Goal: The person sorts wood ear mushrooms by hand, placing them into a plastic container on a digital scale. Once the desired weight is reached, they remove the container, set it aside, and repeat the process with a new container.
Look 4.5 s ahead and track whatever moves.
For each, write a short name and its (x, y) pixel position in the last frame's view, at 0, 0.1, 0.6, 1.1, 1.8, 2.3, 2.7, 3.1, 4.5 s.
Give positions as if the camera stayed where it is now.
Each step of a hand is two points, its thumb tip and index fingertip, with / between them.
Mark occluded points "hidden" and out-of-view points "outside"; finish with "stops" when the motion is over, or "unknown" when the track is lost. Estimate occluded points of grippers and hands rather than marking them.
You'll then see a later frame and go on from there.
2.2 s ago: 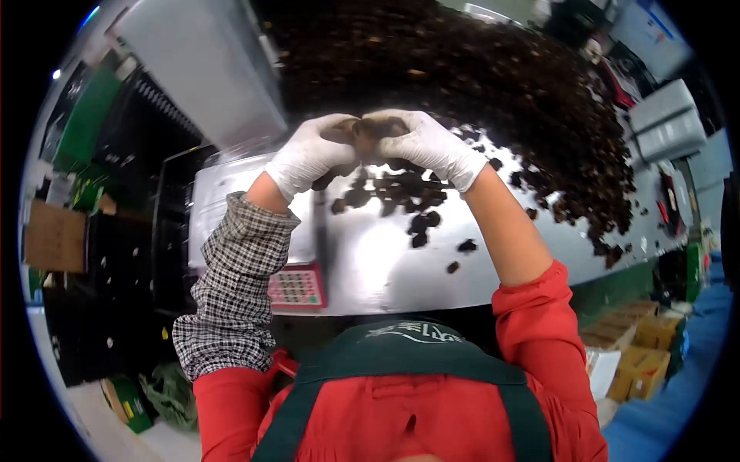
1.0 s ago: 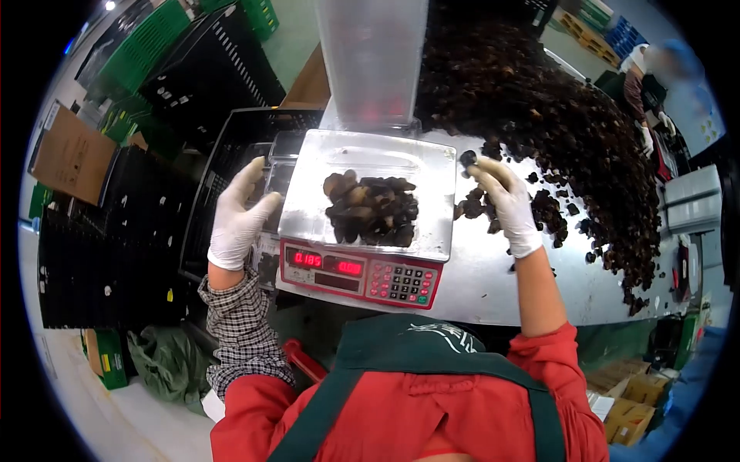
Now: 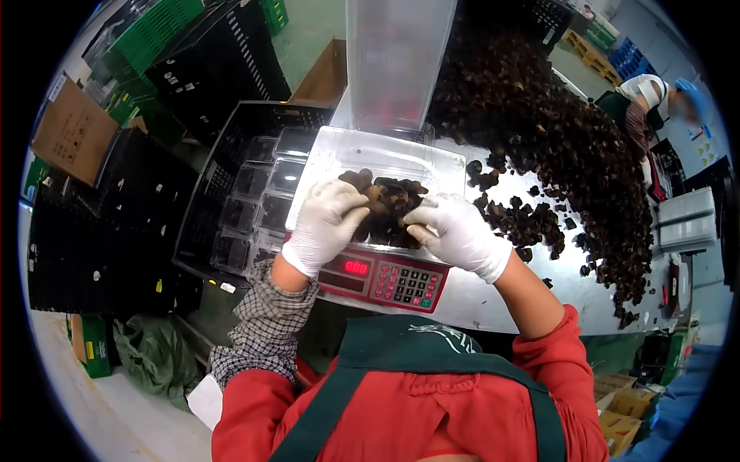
clear plastic clamshell container: (384, 194) (384, 194) (384, 194) (384, 194) (383, 197) (380, 202) (382, 210) (385, 196) (385, 196)
left hand: (363, 213)/(363, 198) (366, 198)/(367, 185) (302, 168)/(302, 157) (374, 188)/(375, 183) (153, 263)/(145, 261) (227, 228)/(241, 231) (327, 231)/(327, 224) (315, 208)/(319, 191) (280, 177)/(281, 161)
right hand: (414, 232)/(407, 213) (410, 212)/(403, 187) (494, 204)/(498, 190) (476, 184)/(477, 173) (451, 138)/(451, 142) (424, 204)/(421, 194) (426, 249)/(432, 216) (469, 204)/(464, 196) (547, 299)/(548, 289)

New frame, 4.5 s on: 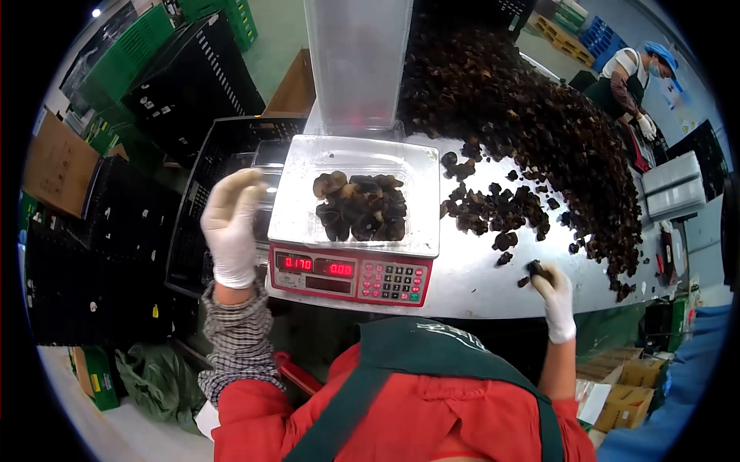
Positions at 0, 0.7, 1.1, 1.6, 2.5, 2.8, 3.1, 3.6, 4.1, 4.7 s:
clear plastic clamshell container: (362, 194) (358, 194) (360, 201) (364, 207) (224, 261) (250, 274) (251, 248) hidden hidden hidden
handful of wood ear mushrooms: (361, 207) (361, 207) (361, 207) (366, 206) (223, 261) (250, 275) hidden hidden hidden hidden
left hand: (254, 186)/(254, 171) (285, 225)/(296, 224) (288, 217)/(310, 221) (318, 242)/(320, 235) (194, 267)/(192, 268) (231, 285)/(227, 283) (229, 245)/(221, 244) outside outside (372, 255)/(369, 235)
right hand: (535, 279)/(535, 269) (429, 128)/(423, 142) (398, 191)/(393, 177) (417, 233)/(417, 226) (506, 210)/(506, 194) (559, 250)/(559, 243) (538, 279)/(534, 279) (499, 284)/(502, 292) stops

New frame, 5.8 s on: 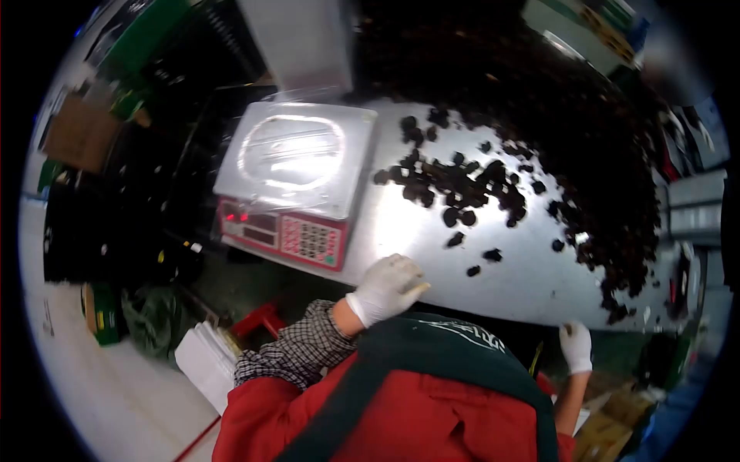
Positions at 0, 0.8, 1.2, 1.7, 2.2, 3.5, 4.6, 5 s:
handful of wood ear mushrooms: (457, 185) (457, 185) (459, 188) (450, 201) (442, 209) (460, 156) (270, 167) (289, 173)
left hand: (422, 285)/(419, 274) (433, 203)/(411, 171) (445, 188)/(430, 157) (440, 207)/(416, 177) (431, 258)/(404, 206) (460, 156)/(463, 139) (273, 177)/(272, 125) (425, 245)/(432, 224)
right hand: (561, 326)/(562, 324) (492, 244)/(498, 221) (514, 187)/(513, 163) (521, 210)/(514, 187) (492, 220)/(490, 192) (471, 153)/(464, 131) (286, 175)/(279, 135) (489, 250)/(499, 234)

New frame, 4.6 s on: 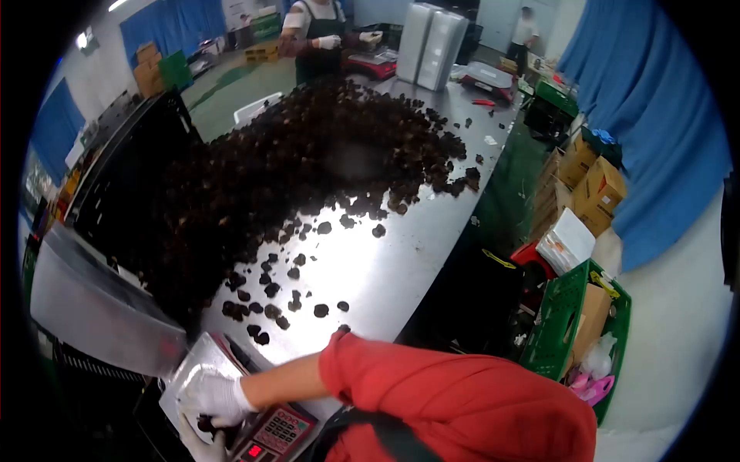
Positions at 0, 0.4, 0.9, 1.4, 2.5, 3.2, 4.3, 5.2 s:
small bunch of wood ear mushrooms: hidden hidden (274, 325) (261, 300) (249, 324) (246, 343) hidden hidden
small bunch of wood ear mushrooms: hidden (343, 302) (320, 283) (293, 266) (262, 267) (253, 303) hidden hidden
left hand: (215, 428)/(178, 406) (313, 356)/(299, 343) (277, 323)/(271, 318) (264, 295)/(256, 292) (252, 322)/(240, 322) (247, 341)/(233, 337) outside/(162, 453) (192, 426)/(181, 417)
right hand: (216, 420)/(186, 407) (346, 302)/(338, 287) (316, 290)/(310, 288) (297, 267)/(289, 262) (266, 268)/(258, 261) (256, 308)/(251, 307) (338, 343)/(325, 332) (231, 336)/(222, 327)

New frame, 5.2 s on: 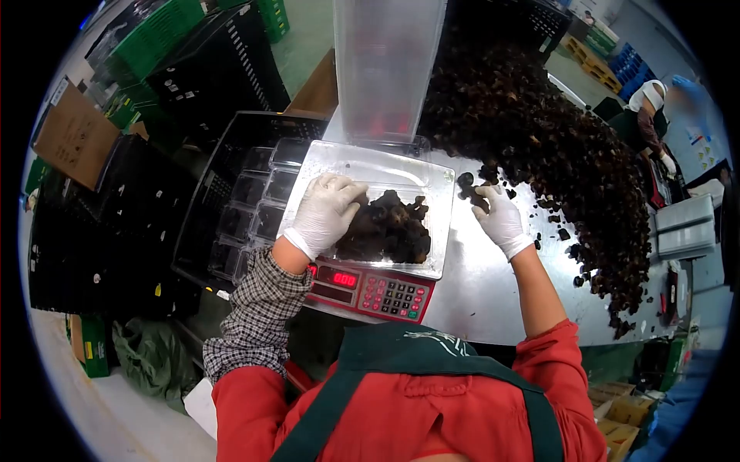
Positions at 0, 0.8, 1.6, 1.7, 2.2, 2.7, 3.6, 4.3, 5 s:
clear plastic clamshell container: (382, 210) (382, 210) (385, 228) (388, 227) (264, 195) (233, 185) (255, 141) hidden hidden
handful of wood ear mushrooms: (385, 229) (385, 229) (387, 225) (391, 226) (267, 197) (233, 185) hidden hidden hidden
left hand: (353, 205)/(358, 186) (282, 194)/(285, 187) (334, 253)/(336, 246) (338, 257)/(337, 250) (263, 244)/(272, 217) (230, 184)/(237, 190) (268, 123)/(262, 126) outside (326, 0)/outside
right hand: (478, 206)/(481, 193) (465, 177)/(465, 165) (437, 258)/(439, 252) (437, 256)/(439, 255) (312, 251)/(315, 240) (549, 274)/(546, 272) (553, 330)/(549, 334) (541, 335)/(542, 333) (545, 312)/(546, 305)

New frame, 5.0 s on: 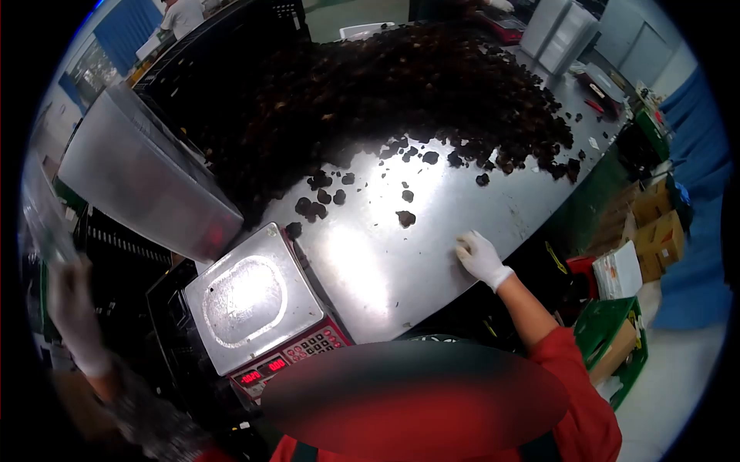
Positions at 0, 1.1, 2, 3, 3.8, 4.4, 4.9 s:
clear plastic clamshell container: (49, 219) (239, 317) (239, 317) (239, 317) (248, 313) stops
small bunch of wood ear mushrooms: (318, 202) (318, 202) (312, 219) (236, 343) (264, 321) stops
left hand: (82, 264)/(77, 261) (339, 210)/(335, 205) (321, 217)/(310, 211) (240, 330)/(230, 329) (235, 364)/(227, 353) (365, 206)/(338, 194) (371, 172)/(359, 158)
right hand: (459, 246)/(457, 238) (404, 188)/(397, 181) (323, 181)/(319, 178) (260, 311)/(240, 307) (284, 273)/(274, 264) (428, 193)/(426, 167) (435, 144)/(431, 136)

